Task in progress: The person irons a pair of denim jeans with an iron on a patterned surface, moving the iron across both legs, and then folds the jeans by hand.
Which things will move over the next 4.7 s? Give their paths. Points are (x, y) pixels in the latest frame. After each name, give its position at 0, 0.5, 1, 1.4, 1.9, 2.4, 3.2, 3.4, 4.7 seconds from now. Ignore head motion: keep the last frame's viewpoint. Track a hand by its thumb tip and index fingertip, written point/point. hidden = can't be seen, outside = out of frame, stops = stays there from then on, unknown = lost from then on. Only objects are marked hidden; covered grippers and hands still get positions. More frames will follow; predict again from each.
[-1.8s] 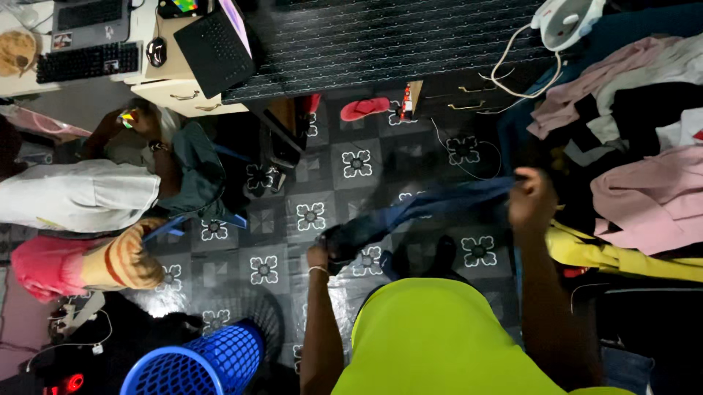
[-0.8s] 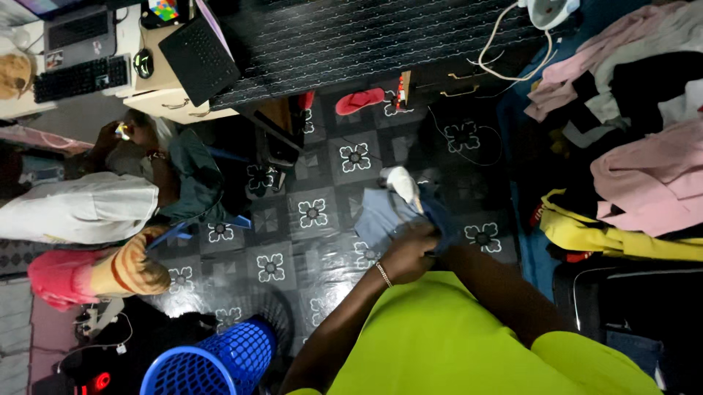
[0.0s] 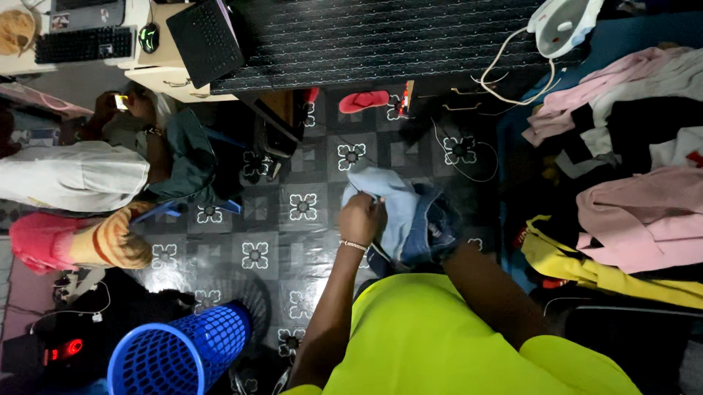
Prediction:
blue denim jeans: (404, 214) (397, 212) (401, 219) (407, 215) (402, 207) (399, 206) (421, 199) (424, 201) (384, 229)
left hand: (386, 203)/(368, 204) (441, 271)/(444, 265) (382, 205)/(370, 217) (395, 213)/(377, 222) (392, 227)/(395, 226) (382, 225)/(368, 237) (411, 235)/(398, 246) (408, 230)/(407, 236) (341, 231)/(336, 227)
right hand: (396, 215)/(395, 213) (366, 206)/(364, 204) (395, 228)/(394, 226) (390, 221)/(389, 219) (374, 207)/(374, 205) (380, 211)/(380, 209) (384, 173)/(383, 172) (384, 173)/(383, 172) (384, 244)/(383, 245)

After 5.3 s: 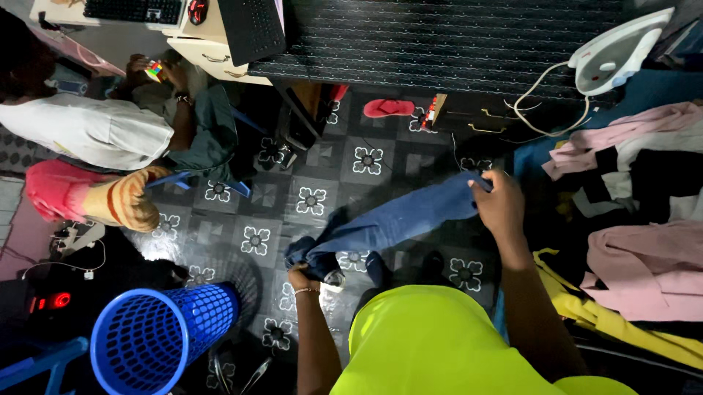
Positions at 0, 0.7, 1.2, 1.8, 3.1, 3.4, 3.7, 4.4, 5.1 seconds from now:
blue denim jeans: (384, 227) (340, 227) (344, 209) (337, 218) (343, 226) (351, 240) (357, 239) (406, 218) (437, 242)
left hand: (304, 256)/(306, 251) (321, 237)/(321, 231) (347, 238)/(344, 224) (308, 225)/(315, 223) (333, 240)/(316, 236) (345, 255)/(327, 250) (348, 254)/(336, 248) (401, 253)/(408, 246) (393, 266)/(380, 262)
right hand: (471, 183)/(484, 178) (398, 212)/(400, 200) (359, 255)/(360, 236) (380, 218)/(379, 212) (391, 210)/(393, 197) (389, 214)/(390, 202) (392, 214)/(392, 203) (443, 214)/(446, 202) (478, 216)/(472, 212)

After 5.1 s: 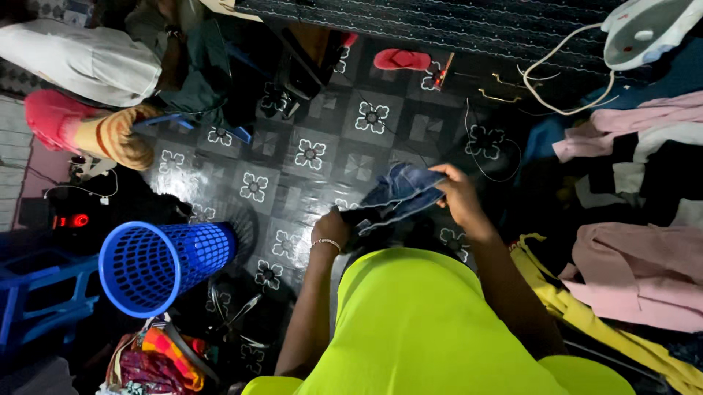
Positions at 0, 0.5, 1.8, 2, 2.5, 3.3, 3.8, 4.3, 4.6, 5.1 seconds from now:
blue denim jeans: (393, 200) (407, 161) outside outside outside outside outside outside outside outside
left hand: (348, 219)/(338, 214) (313, 152)/(310, 154) outside outside outside (399, 13)/outside outside outside outside outside
right hand: (435, 178)/(431, 174) (492, 154)/(498, 142) outside outside outside outside outside outside outside outside

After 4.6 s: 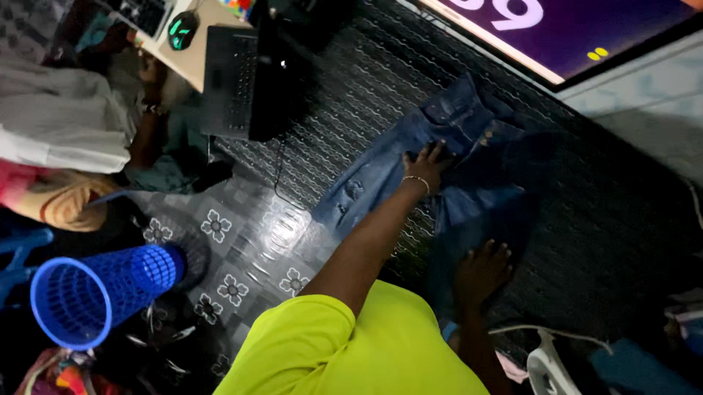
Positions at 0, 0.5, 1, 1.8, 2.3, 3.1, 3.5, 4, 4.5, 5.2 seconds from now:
blue denim jeans: (456, 181) (455, 177) (444, 172) (445, 175) (454, 180) (455, 176) (462, 167) (472, 158) (464, 146) (460, 164)
left hand: (438, 184)/(453, 156) (404, 225)/(407, 198) (356, 212)/(342, 191) (352, 221)/(349, 206) (371, 249)/(369, 236) (344, 216)/(340, 209) (387, 187)/(390, 173) (422, 160)/(424, 124) (397, 198)/(393, 174) (361, 205)/(350, 173)
right hand: (471, 250)/(492, 239) (477, 240)/(498, 229) (472, 228)/(495, 221) (401, 204)/(411, 179) (404, 206)/(416, 181) (403, 211)/(413, 187) (440, 191)/(448, 180) (434, 182)/(459, 154) (432, 171)/(453, 141) (387, 228)/(395, 204)

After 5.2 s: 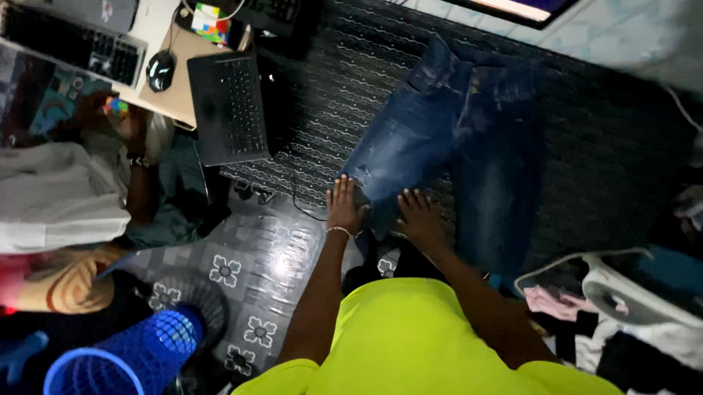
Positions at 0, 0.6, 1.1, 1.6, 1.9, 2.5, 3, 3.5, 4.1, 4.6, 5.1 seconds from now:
blue denim jeans: (450, 143) (463, 144) (466, 149) (469, 155) (468, 153) (475, 152) (478, 152) (479, 145) (495, 151) (482, 140) (471, 142)
white electric iron: (632, 296) (632, 296) (632, 296) (632, 296) (632, 296) (632, 296) (632, 296) (632, 296) (632, 296) (668, 282) (554, 225)
left hand: (366, 206)/(348, 178) (371, 212)/(358, 171) (448, 217)/(465, 196) (471, 222)/(470, 192) (472, 226)/(469, 196) (479, 226)/(474, 192) (477, 228)/(474, 191) (474, 227)/(477, 195) (430, 214)/(426, 188) (429, 210)/(423, 182) (439, 190)/(436, 180)
right hand: (399, 221)/(400, 196) (462, 277)/(478, 257) (481, 219)/(496, 199) (527, 158)/(543, 142) (536, 128)/(551, 111) (544, 138)/(553, 130) (513, 177)/(534, 160) (516, 191)/(532, 168) (522, 297)/(516, 278) (613, 292)/(625, 288) (546, 239)/(549, 225)

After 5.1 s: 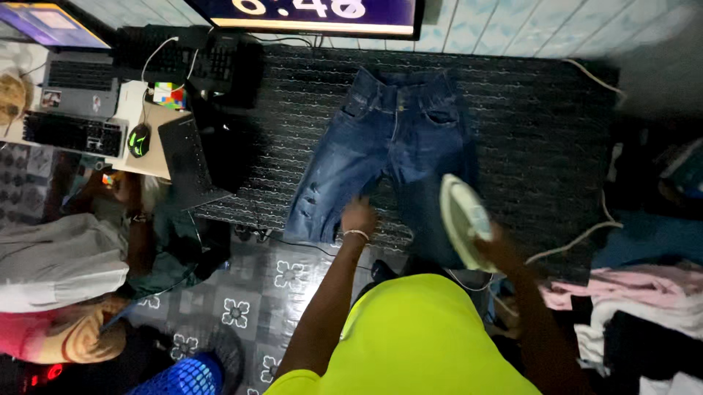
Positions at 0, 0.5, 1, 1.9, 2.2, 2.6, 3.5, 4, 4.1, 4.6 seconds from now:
blue denim jeans: (390, 159) (400, 155) (400, 158) (404, 162) (408, 164) (407, 163) (406, 158) (405, 161) (405, 161) (413, 148)
white electric iron: (467, 222) (437, 158) (447, 190) (457, 216) (472, 244) (463, 207) (477, 204) (479, 262) (488, 260) (524, 242)
left hand: (371, 209)/(369, 199) (390, 203)/(385, 179) (393, 189)/(384, 178) (402, 188)/(403, 166) (408, 190)/(406, 165) (405, 193)/(403, 166) (405, 190)/(402, 162) (412, 188)/(409, 168) (429, 197)/(431, 181) (465, 170)/(465, 145)
right hand: (471, 236)/(476, 222) (431, 172)/(443, 161) (440, 209)/(449, 196) (455, 235)/(459, 215) (474, 268)/(474, 254) (463, 225)/(473, 206) (480, 217)/(486, 202) (486, 281)/(485, 260) (494, 281)/(496, 262) (524, 263)/(533, 252)

